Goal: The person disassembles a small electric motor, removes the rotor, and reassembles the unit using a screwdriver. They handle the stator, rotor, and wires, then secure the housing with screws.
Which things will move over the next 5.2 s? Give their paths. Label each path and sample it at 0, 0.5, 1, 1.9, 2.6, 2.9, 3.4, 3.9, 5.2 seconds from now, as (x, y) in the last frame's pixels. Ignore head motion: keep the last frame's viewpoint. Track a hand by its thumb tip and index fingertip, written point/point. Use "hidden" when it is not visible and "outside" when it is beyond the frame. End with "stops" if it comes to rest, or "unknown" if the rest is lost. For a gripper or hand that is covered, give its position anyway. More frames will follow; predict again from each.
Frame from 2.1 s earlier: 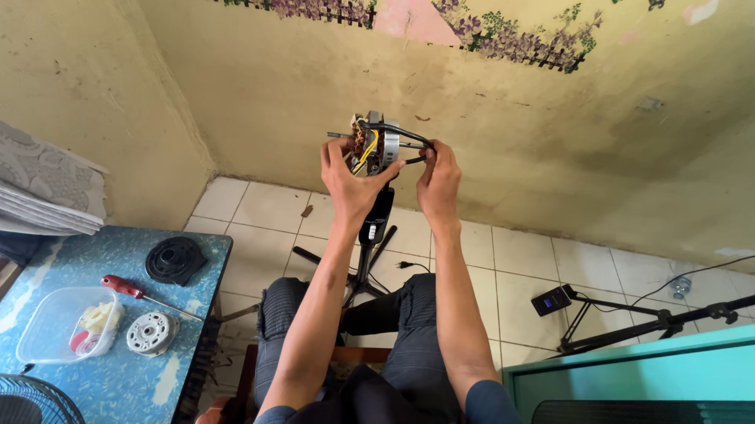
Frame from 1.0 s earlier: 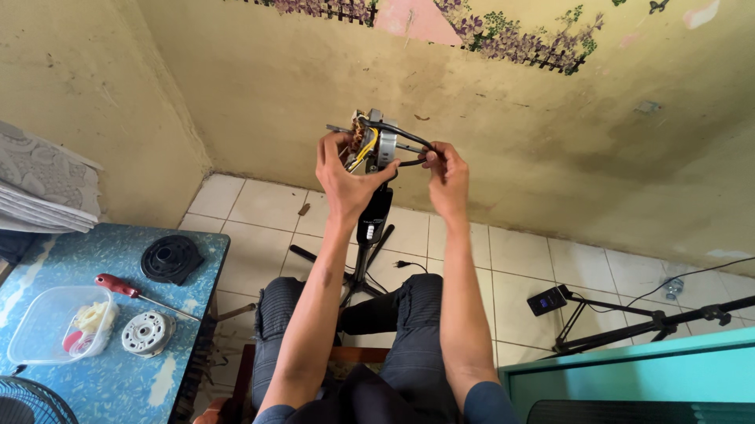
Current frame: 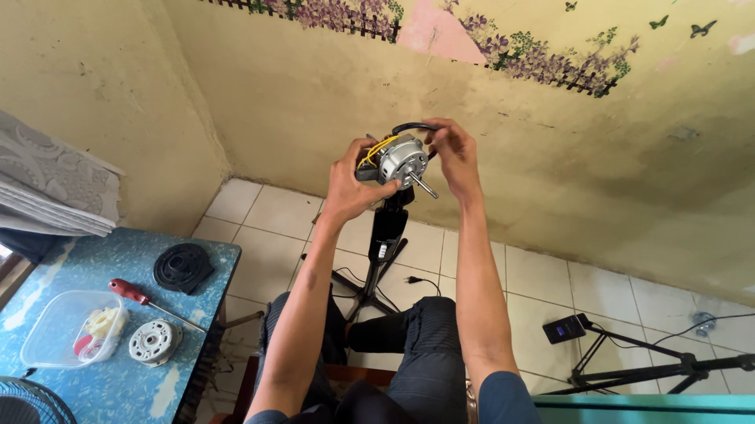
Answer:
electric fan motor with yellow and black wires: (400, 159) (401, 163) (398, 162) (395, 162) (394, 161) (395, 160) (400, 167) (399, 176) (408, 187)
left hand: (397, 183)/(377, 145) (390, 186)/(387, 149) (382, 183)/(392, 145) (395, 189)/(372, 160) (390, 192)/(368, 156) (401, 181)/(368, 156) (388, 194)/(381, 152) (384, 204)/(385, 156) (416, 224)/(387, 171)
right hand: (438, 132)/(427, 130) (424, 148)/(431, 128) (412, 175)/(419, 148) (438, 165)/(438, 149) (426, 202)/(441, 191) (448, 164)/(452, 151) (406, 187)/(414, 152) (400, 202)/(419, 157) (407, 237)/(422, 211)

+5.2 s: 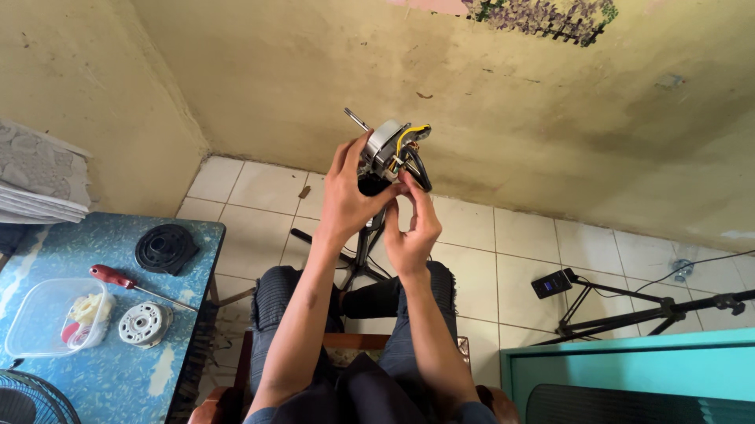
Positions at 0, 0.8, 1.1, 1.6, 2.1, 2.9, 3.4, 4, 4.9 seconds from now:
electric fan motor with yellow and black wires: (390, 150) (391, 139) (390, 138) (386, 132) (385, 132) (382, 122) stops
left hand: (401, 188)/(367, 134) (394, 164)/(364, 123) (388, 165)/(366, 120) (380, 153)/(369, 113) (381, 150)/(371, 115) (377, 143)/(370, 100) (374, 126)/(367, 107) (375, 131)/(367, 99) (365, 134)/(357, 94)
right hand: (392, 202)/(406, 174) (398, 192)/(407, 190) (418, 184)/(420, 182) (398, 164)/(418, 113) (389, 139)/(403, 112) (392, 126)/(401, 102) (391, 120)/(398, 100) (394, 128)/(402, 98) (380, 142)/(405, 106)

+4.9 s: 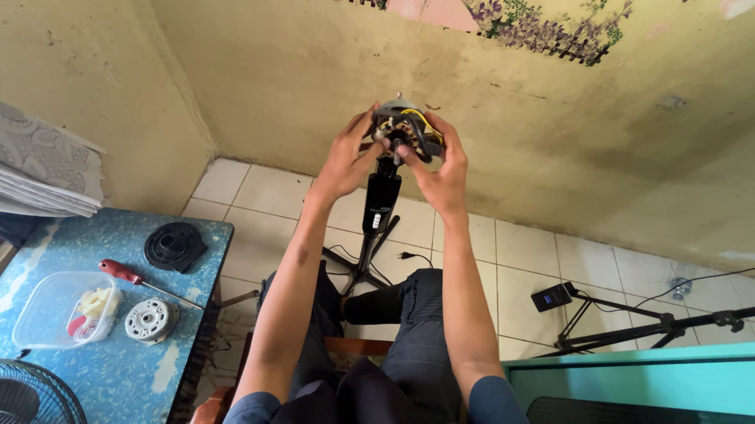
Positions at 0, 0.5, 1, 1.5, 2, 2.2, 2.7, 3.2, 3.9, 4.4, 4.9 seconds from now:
electric fan motor with yellow and black wires: (400, 127) (398, 129) (399, 130) (407, 131) (411, 117) (410, 115) (397, 130) (403, 131) (402, 136) stops
left hand: (385, 140)/(378, 101) (357, 147)/(379, 108) (374, 154)/(366, 110) (381, 166)/(370, 117) (396, 160)/(389, 119) (398, 160)/(391, 120) (395, 160)/(384, 112) (385, 150)/(386, 108) (381, 142)/(383, 115) (378, 131)/(384, 118) (376, 131)/(383, 122)
right hand: (400, 148)/(426, 114) (384, 149)/(416, 126) (401, 165)/(438, 123) (418, 168)/(458, 129) (418, 156)/(437, 121) (419, 145)/(445, 112) (399, 176)/(407, 133) (438, 137)/(443, 109) (422, 144)/(426, 134) (422, 144)/(431, 143) (419, 147)/(430, 155)

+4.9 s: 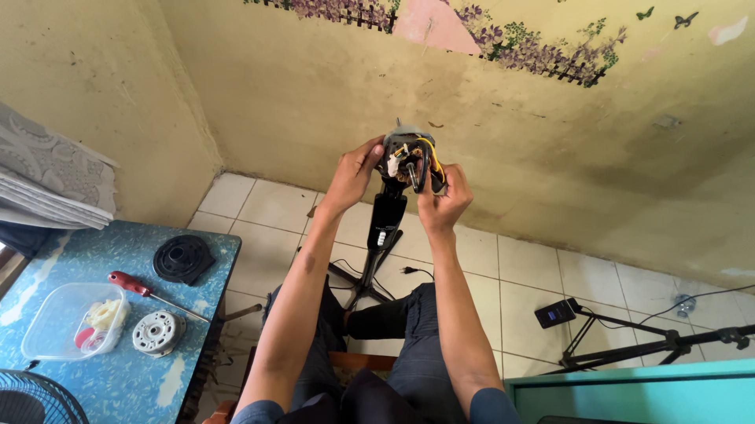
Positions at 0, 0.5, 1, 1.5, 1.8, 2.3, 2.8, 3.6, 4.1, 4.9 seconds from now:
left hand: (381, 146)/(387, 138) (395, 154)/(393, 136) (397, 156)/(388, 127) (397, 156)/(391, 130) (401, 166)/(388, 133) (402, 170)/(392, 131) (398, 163)/(386, 131) (393, 160)/(391, 134) (395, 163)/(388, 133) (399, 160)/(392, 134)
right hand: (423, 163)/(434, 171) (424, 160)/(434, 171) (423, 163)/(432, 164) (425, 163)/(432, 166) (423, 165)/(432, 170) (425, 166)/(434, 167) (425, 163)/(432, 166) (418, 163)/(434, 148) (417, 165)/(428, 167) (425, 162)/(432, 164)

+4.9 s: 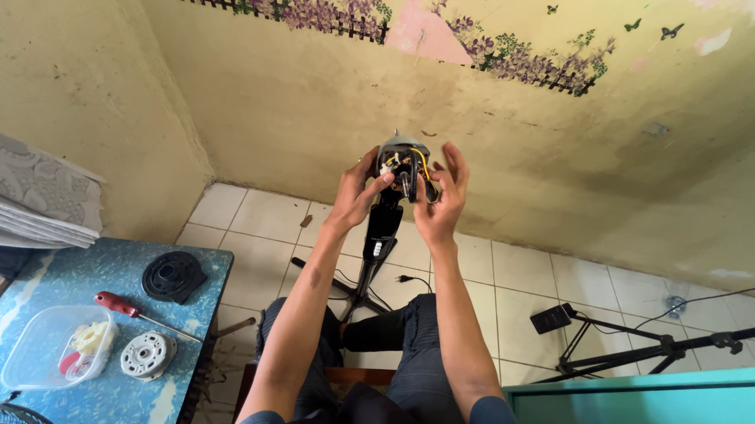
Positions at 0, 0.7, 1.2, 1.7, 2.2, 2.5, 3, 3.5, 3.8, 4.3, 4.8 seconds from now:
electric fan motor with yellow and black wires: (402, 161) (401, 161) (409, 165) (397, 158) (391, 154) (392, 155) (389, 151) (393, 153) (390, 150) (392, 153) (396, 157)
left hand: (393, 175)/(386, 148) (380, 169)/(378, 150) (393, 203)/(378, 165) (368, 187)/(368, 153) (365, 178)/(376, 153) (366, 183)/(367, 155) (371, 171)/(368, 162) (371, 175)/(370, 172) (369, 173)/(369, 167) (368, 176)/(365, 163) (356, 187)/(358, 177)
right hand: (420, 177)/(426, 179) (404, 177)/(427, 149) (415, 177)/(437, 152) (399, 188)/(419, 164) (390, 196)/(415, 168) (396, 197)/(420, 169) (384, 191)/(404, 176) (389, 179)/(403, 170) (388, 181)/(396, 173) (393, 190)/(403, 179) (388, 198)/(399, 193)

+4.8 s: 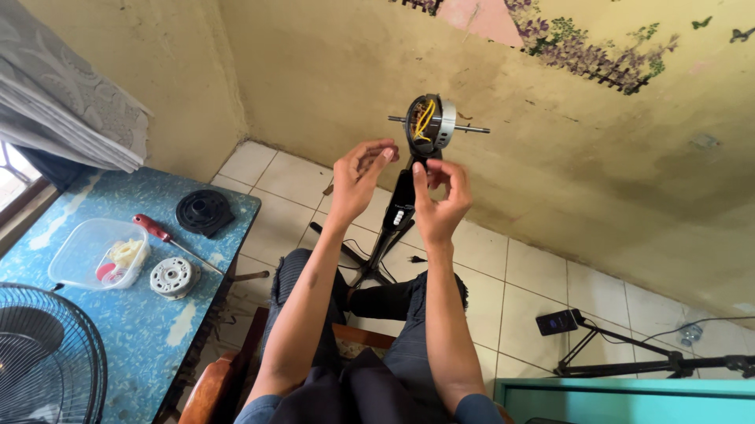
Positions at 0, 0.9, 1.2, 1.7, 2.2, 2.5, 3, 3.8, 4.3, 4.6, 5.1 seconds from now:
round silver motor end cover: (173, 277) (173, 277) (173, 277) (187, 279) (195, 264) (233, 218) (356, 201) (376, 178) (389, 185) (392, 180) (396, 174)
left hand: (388, 152)/(391, 143) (216, 212)/(214, 204) (190, 246)/(183, 235) (196, 291)/(173, 267) (203, 263)/(182, 242) (219, 223)/(215, 207) (336, 191)/(345, 181) (384, 145)/(388, 137) (406, 148)/(401, 144) (409, 144)/(404, 138) (412, 142)/(408, 139)
right hand: (418, 166)/(430, 162) (219, 219)/(220, 207) (187, 246)/(183, 236) (189, 301)/(164, 264) (196, 284)/(177, 246) (226, 239)/(226, 194) (340, 226)/(375, 179) (431, 151)/(441, 143) (418, 137)/(426, 135) (423, 136)/(427, 139) (440, 129)/(444, 132)

